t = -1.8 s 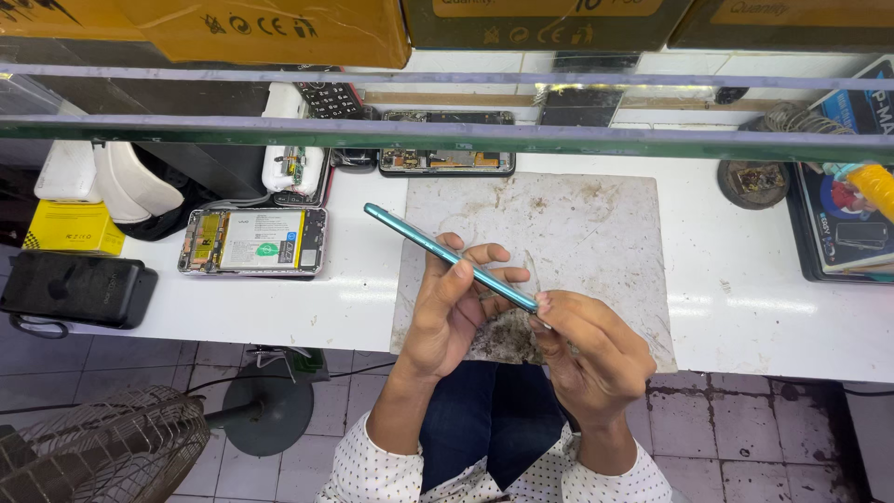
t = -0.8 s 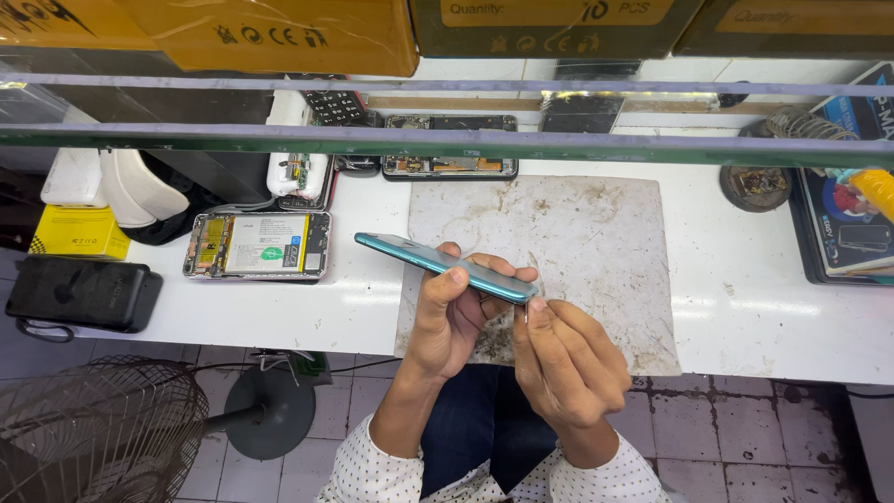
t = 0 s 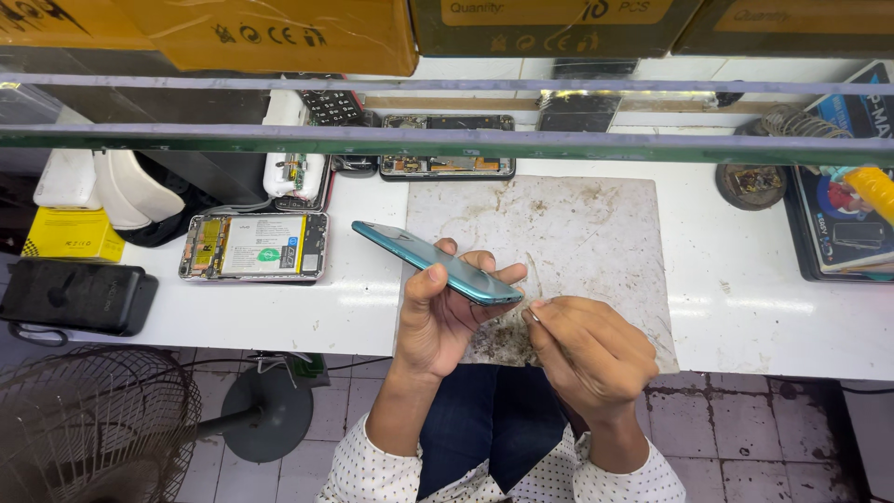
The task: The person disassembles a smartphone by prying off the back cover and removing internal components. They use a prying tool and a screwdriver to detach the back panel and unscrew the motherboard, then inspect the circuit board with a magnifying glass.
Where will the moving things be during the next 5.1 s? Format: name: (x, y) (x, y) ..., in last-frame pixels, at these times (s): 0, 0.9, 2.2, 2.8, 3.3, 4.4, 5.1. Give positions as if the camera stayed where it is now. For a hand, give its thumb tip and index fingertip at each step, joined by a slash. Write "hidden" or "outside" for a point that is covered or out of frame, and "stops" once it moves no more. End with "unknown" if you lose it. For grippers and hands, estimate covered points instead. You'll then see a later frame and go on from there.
smartphone body: (437, 265) (444, 280) (454, 270) (457, 277) (467, 284) (492, 293) (520, 279)
teal phone back cover: (439, 261) (445, 274) (460, 260) (463, 262) (480, 264) (496, 263) (522, 269)
metal prying blade: (534, 316) (531, 309) hidden hidden (540, 326) (535, 302) (587, 306)
left hand: (440, 270)/(455, 252) (457, 285)/(463, 258) (516, 304)/(464, 258) (527, 310)/(467, 265) (528, 300)/(450, 220) (543, 292)/(489, 253) (539, 305)/(552, 267)
right hand: (532, 311)/(541, 306) (538, 302)/(539, 297) (548, 315)/(550, 312) (539, 318)/(542, 312) (548, 333)/(552, 320) (527, 301)/(538, 303) (585, 303)/(607, 292)

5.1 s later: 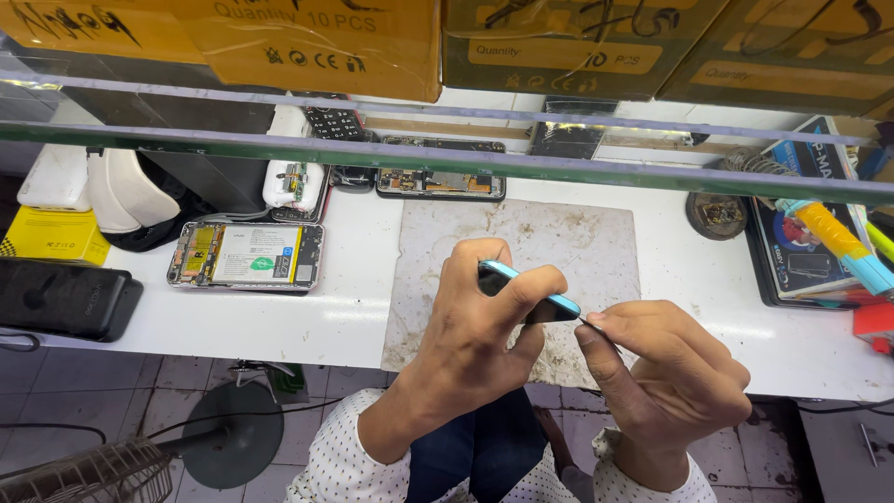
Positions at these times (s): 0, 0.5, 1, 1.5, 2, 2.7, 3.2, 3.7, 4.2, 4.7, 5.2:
smartphone body: (525, 296) (530, 287) (545, 290) (540, 291) (512, 298) (527, 308) (520, 307) (519, 309) (523, 306) (523, 298) (522, 295)
teal phone back cover: (528, 286) (538, 272) (562, 275) (563, 269) (515, 286) (570, 311) (569, 310) (568, 311) (569, 317) (523, 277) hidden
metal prying blade: (588, 323) (610, 320) (626, 313) (617, 319) (609, 323) (586, 306) (587, 308) (582, 309) (578, 309) hidden hidden
left hand: (539, 322)/(560, 285) (540, 302)/(592, 279) (574, 310)/(555, 231) (567, 314)/(557, 243) (555, 312)/(603, 279) (567, 318)/(561, 301) (568, 317)/(561, 302) (564, 315)/(559, 304) (565, 321)/(563, 302) (553, 346)/(549, 270) (559, 357)/(538, 255)
right hand: (585, 320)/(607, 310) (605, 310)/(621, 316) (625, 312)/(645, 296) (608, 294)/(625, 286) (616, 329)/(620, 320) (595, 309)/(592, 293) (595, 309)/(595, 295) (599, 318)/(590, 304) (594, 299)/(580, 302) (592, 305)/(579, 282) (580, 280)/(559, 258)

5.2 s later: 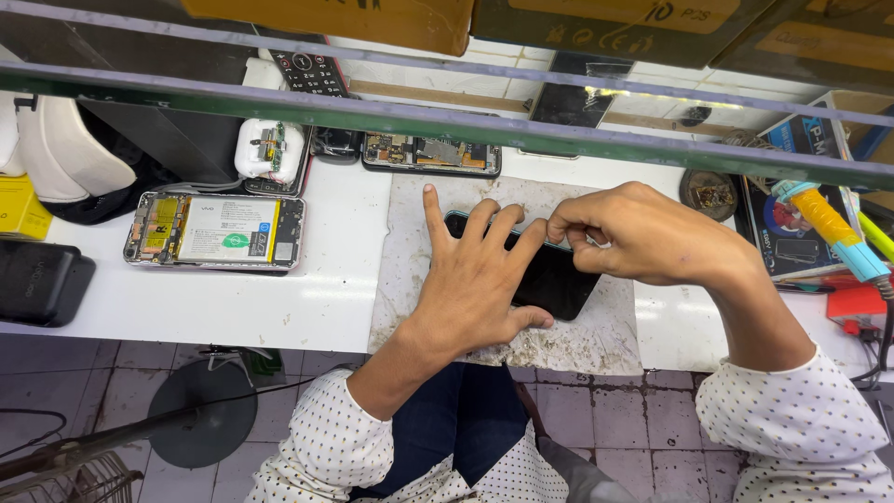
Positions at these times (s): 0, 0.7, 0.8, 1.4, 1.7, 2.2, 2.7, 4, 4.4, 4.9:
smartphone body: (520, 268) (514, 267) (512, 268) (519, 256) (504, 259) (513, 279) (509, 277) (513, 276) (493, 274) (490, 276)
teal phone back cover: hidden hidden hidden (557, 218) (557, 237) (518, 270) (517, 273) (513, 267) (494, 264) (490, 264)
metal prying blade: hidden (591, 250) (591, 250) (593, 270) (595, 282) (597, 303) (594, 307) (586, 306) (546, 285) (543, 287)
left hand: (554, 332)/(538, 228) (552, 325)/(528, 233) (549, 326)/(523, 235) (551, 319)/(515, 211) (544, 319)/(494, 203) (529, 288)/(557, 268) (521, 286)/(551, 269) (497, 269)/(493, 255) (494, 272)/(473, 247) (493, 273)/(474, 249)
right hand: (580, 254)/(559, 232) (569, 220)/(551, 232) (571, 213)/(553, 224) (594, 264)/(580, 237) (598, 271)/(605, 257) (597, 309)/(607, 294) (597, 308)/(606, 298) (594, 304)/(598, 294) (573, 285)/(558, 271) (558, 290)/(552, 275)

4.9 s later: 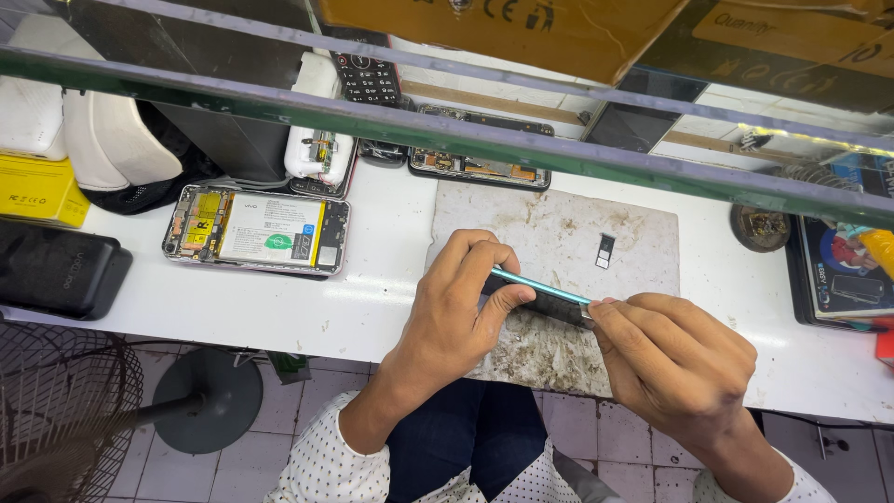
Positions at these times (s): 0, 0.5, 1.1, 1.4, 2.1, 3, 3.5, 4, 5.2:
smartphone body: (531, 296) (537, 295) (533, 290) (558, 292) (604, 286) (541, 277) (537, 280) (527, 275) (460, 268)
teal phone back cover: (532, 284) (539, 284) (533, 279) (559, 280) hidden (557, 272) (567, 274) (605, 255) (549, 250)
metal prying blade: (587, 312) (579, 305) (629, 284) (651, 274) hidden (660, 278) stops
left hand: (536, 294)/(514, 266) (535, 306)/(513, 272) (529, 300)/(517, 265) (531, 304)/(518, 257) (598, 374)/(616, 227) (504, 243)/(570, 238) (511, 250)/(567, 239) (472, 251)/(535, 233) (392, 257)/(448, 207)
right hand: (604, 315)/(601, 302) (598, 310)/(594, 302) (571, 308)/(571, 293) (647, 290)/(657, 251) (690, 263)/(656, 266) (551, 367)/(585, 263) (569, 359)/(581, 279) (639, 294)/(634, 255) (597, 325)/(605, 310)

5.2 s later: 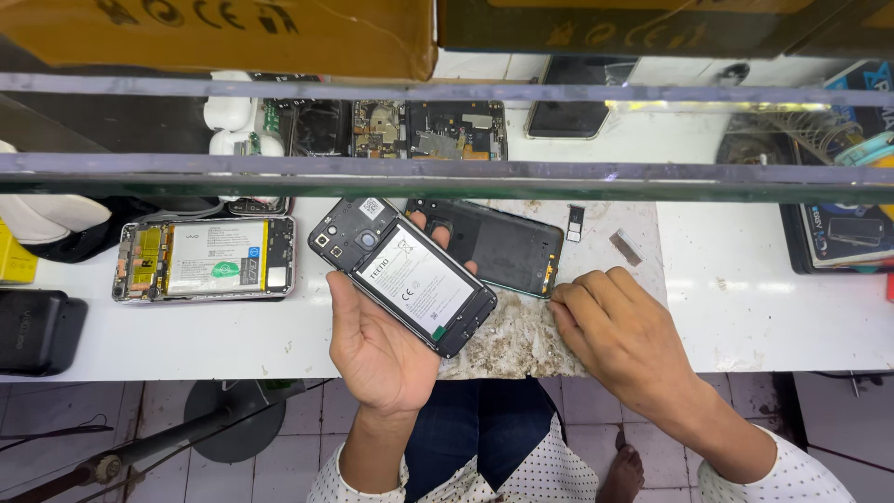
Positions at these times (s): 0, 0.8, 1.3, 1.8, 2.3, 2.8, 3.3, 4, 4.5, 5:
smartphone body: (402, 277) (400, 275) (404, 274) (399, 271) (392, 274) (481, 297) (510, 297) (500, 294) stops
teal phone back cover: (486, 246) (486, 246) (486, 246) (481, 239) (523, 219) stops
SIM card tray: (574, 224) (574, 223) (569, 217) (563, 209) (556, 199) stops
left hand: (329, 278)/(382, 217) (330, 274)/(385, 216) (330, 276)/(389, 217) (331, 278)/(386, 220) (319, 282)/(378, 218) (309, 305)/(358, 233) (484, 315)/(466, 269) (532, 345)/(501, 262) (525, 345)/(493, 266) (526, 344)/(495, 271)
right hand: (556, 311)/(560, 295) (579, 224)/(601, 211) (546, 254)/(547, 233) (554, 269)/(535, 259) (529, 271)/(550, 202) (538, 348)/(549, 257) (772, 296)/(805, 273) outside outside (633, 265)/(653, 224)

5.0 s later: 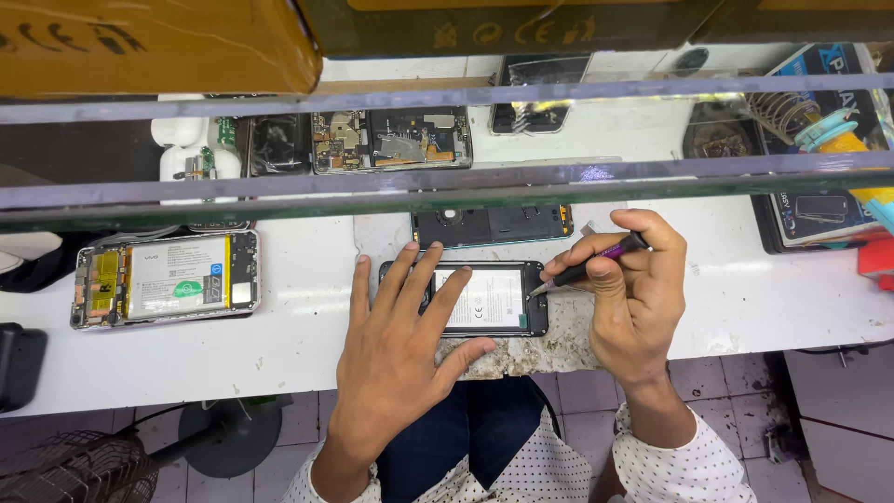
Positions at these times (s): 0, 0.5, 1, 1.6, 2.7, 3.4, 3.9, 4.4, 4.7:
black and purple screwdriver: (590, 264) (535, 294) (533, 311) (550, 277) (599, 278) (601, 277) (561, 282) stops
left hand: (494, 346)/(459, 272) (493, 349)/(461, 273) (534, 345)/(497, 252) (529, 347)/(504, 270) (516, 301)/(511, 279) (501, 288)/(496, 283) (476, 258)/(478, 234) (467, 297)/(475, 258) (517, 298)/(524, 268)
right hand: (597, 261)/(617, 216) (551, 298)/(536, 280) (536, 311)/(547, 287) (561, 297)/(559, 246) (604, 276)/(638, 233) (606, 276)/(646, 223) (562, 281)/(560, 249) (555, 283)/(559, 246) (567, 285)/(561, 252)

